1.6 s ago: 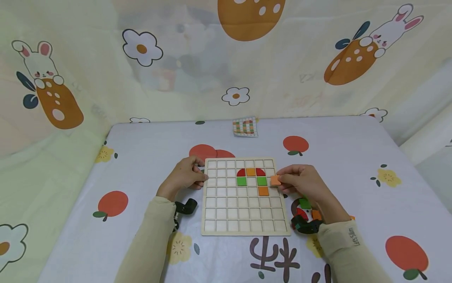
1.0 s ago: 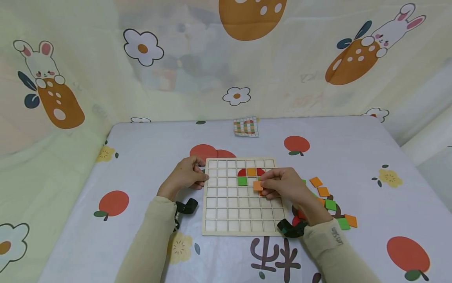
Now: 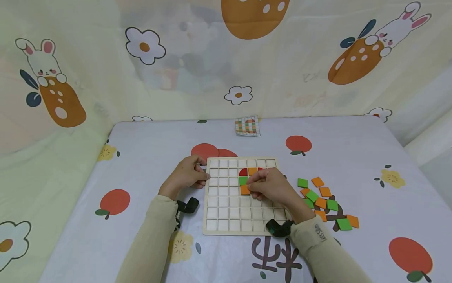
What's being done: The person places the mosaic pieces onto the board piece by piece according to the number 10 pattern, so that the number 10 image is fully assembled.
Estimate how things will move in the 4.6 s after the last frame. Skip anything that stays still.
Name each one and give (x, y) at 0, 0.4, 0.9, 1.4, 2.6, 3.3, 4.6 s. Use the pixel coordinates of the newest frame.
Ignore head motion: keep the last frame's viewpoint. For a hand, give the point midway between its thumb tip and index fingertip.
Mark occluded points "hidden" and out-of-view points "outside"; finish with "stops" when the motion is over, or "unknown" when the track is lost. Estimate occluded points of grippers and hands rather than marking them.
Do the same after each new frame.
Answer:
green square tile: (302, 183) (302, 183) (302, 183) (302, 183) (275, 194) (269, 201) (267, 201)
right hand: (254, 185) (254, 186) (266, 177) (302, 177) (283, 188) (278, 195) (277, 195)

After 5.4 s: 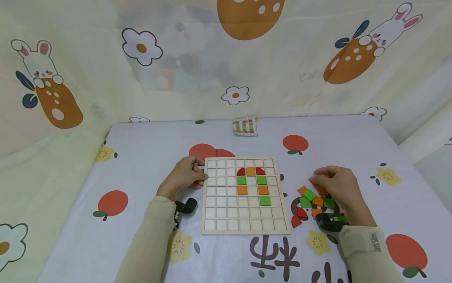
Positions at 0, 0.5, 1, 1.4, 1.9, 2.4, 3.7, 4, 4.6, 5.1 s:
green square tile: (309, 195) (309, 195) (309, 193) (292, 188) (271, 192) (253, 198) (243, 200) stops
right hand: (315, 173) (311, 184) (310, 191) (297, 181) (279, 186) (262, 193) (251, 196) (253, 194) (302, 182) (306, 188)

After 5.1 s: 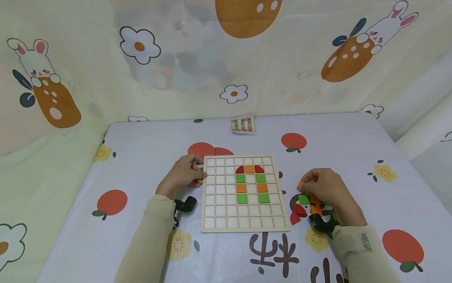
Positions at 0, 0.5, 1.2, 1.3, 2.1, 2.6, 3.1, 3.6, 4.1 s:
orange square tile: (302, 185) (286, 186) (257, 204) (256, 206) (255, 209) stops
right hand: (305, 185) (292, 182) (266, 200) (264, 200) (263, 202) (266, 199) (294, 209) (299, 218) (300, 221)

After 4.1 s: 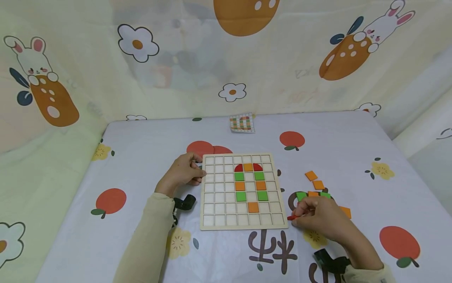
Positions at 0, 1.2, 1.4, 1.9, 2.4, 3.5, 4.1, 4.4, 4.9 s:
red quarter-circle tile: (292, 218) (270, 200) (263, 202) (247, 206) (243, 206) stops
right hand: (299, 218) (277, 201) (269, 197) (255, 200) (251, 202) (249, 205) (297, 202) (303, 208) (298, 204)

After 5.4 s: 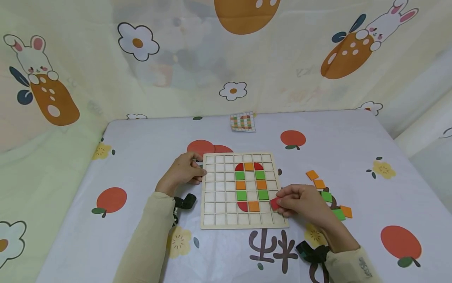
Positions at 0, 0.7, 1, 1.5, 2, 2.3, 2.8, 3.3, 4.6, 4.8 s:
red quarter-circle tile: (275, 204) (266, 206) stops
orange square tile: (312, 175) (312, 175) (312, 175) (312, 175) (312, 175) (312, 175) (312, 175) (309, 173) (241, 165) (235, 165)
right hand: (282, 197) (273, 198) (273, 198) (273, 198) (273, 198) (290, 187) (320, 174) (312, 173) (250, 160) (243, 160)

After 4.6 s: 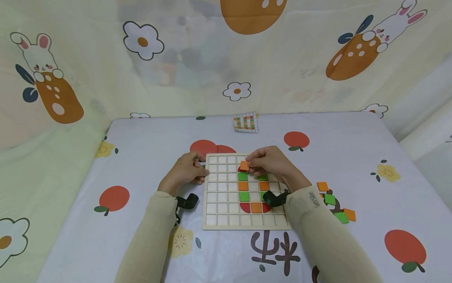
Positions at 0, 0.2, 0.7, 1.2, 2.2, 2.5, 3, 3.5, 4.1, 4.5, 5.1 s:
orange square tile: (244, 166) (238, 166) (222, 165) (215, 166) stops
green square tile: (306, 197) (306, 197) (306, 197) (306, 197) (306, 197) (306, 197) (306, 197) (306, 197) (304, 199) (304, 200) (257, 173)
right hand: (253, 161) (246, 161) (231, 160) (224, 161) (222, 162) (224, 161) (261, 169) (304, 194) (308, 198) (308, 198) (264, 168)

